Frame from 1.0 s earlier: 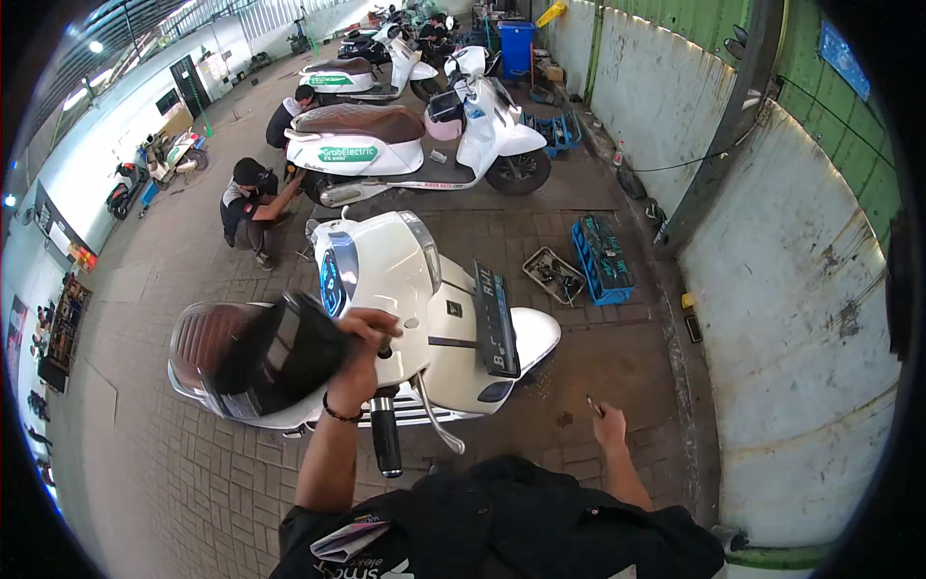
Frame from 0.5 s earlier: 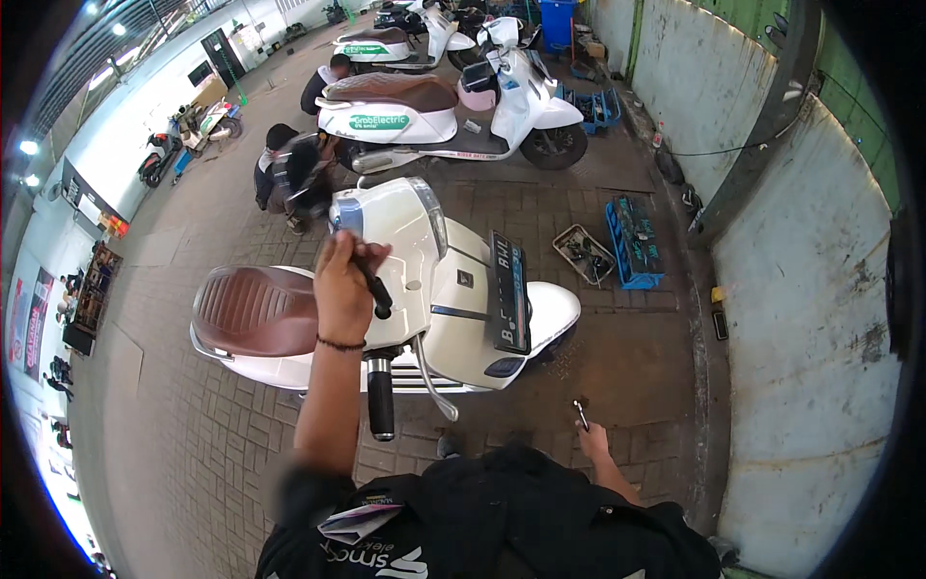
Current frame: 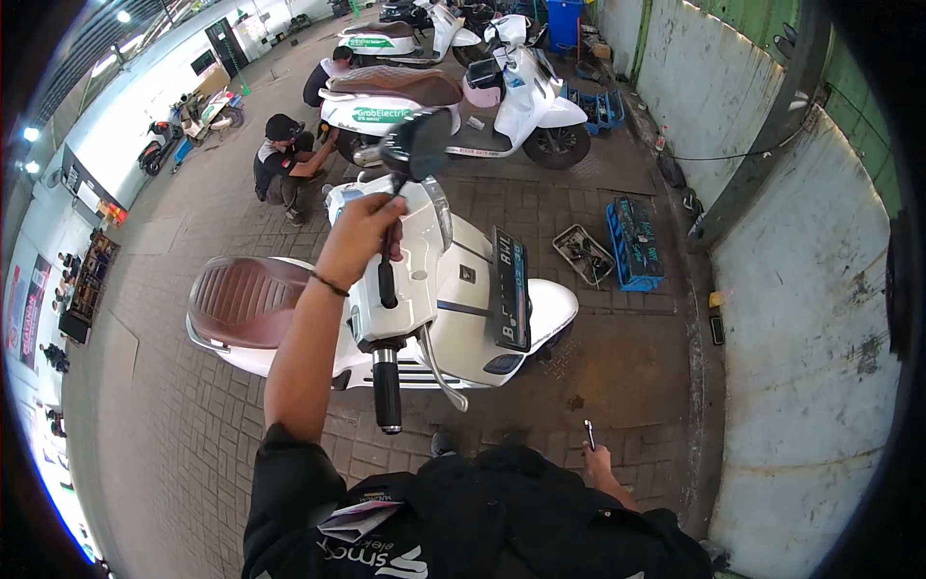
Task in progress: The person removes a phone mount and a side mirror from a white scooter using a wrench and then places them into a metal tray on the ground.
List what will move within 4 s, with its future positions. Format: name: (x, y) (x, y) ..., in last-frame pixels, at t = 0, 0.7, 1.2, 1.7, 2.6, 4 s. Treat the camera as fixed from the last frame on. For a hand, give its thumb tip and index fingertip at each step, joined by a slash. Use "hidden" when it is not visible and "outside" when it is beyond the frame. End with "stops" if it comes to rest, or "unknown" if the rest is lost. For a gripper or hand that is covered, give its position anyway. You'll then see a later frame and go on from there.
black side mirror with stem: (414, 149) (401, 148) (503, 183) (502, 309) (496, 165) (320, 163)
silver wrench: (590, 436) (575, 445) (568, 434) (571, 443) (563, 446) (562, 442)
left hand: (400, 210)/(399, 216) (397, 200)/(401, 208) (434, 211)/(443, 218) (436, 283)/(445, 265) (437, 200)/(444, 212) (373, 242)/(369, 219)
right hand: (584, 442)/(587, 454) (568, 451)/(573, 466) (561, 442)/(566, 457) (563, 450)/(567, 463) (555, 454)/(560, 468) (555, 449)/(558, 459)

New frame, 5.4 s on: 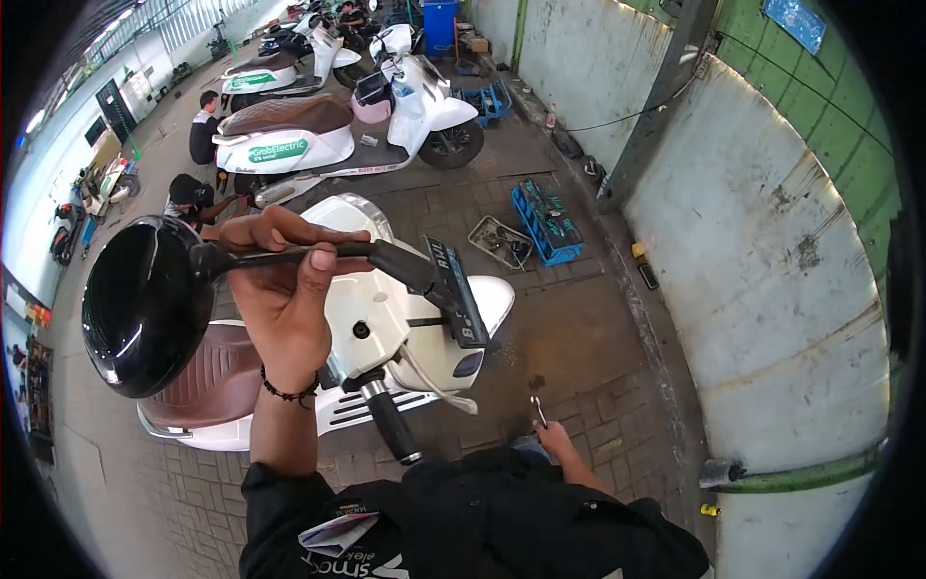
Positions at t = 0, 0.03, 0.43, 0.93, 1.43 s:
black side mirror with stem: (156, 300) (166, 296) (484, 341) (508, 251) (537, 248)
silver wrench: (540, 413) (539, 406) (603, 300) (537, 255) (542, 243)
left hand: (324, 246)/(276, 239) (346, 243)/(294, 235) (521, 353)/(525, 336) (540, 289)/(522, 288) (453, 257)/(437, 248)
right hand: (532, 421)/(539, 434) (534, 416)/(540, 429) (575, 326)/(562, 312) (520, 276)/(516, 281) (536, 256)/(538, 262)

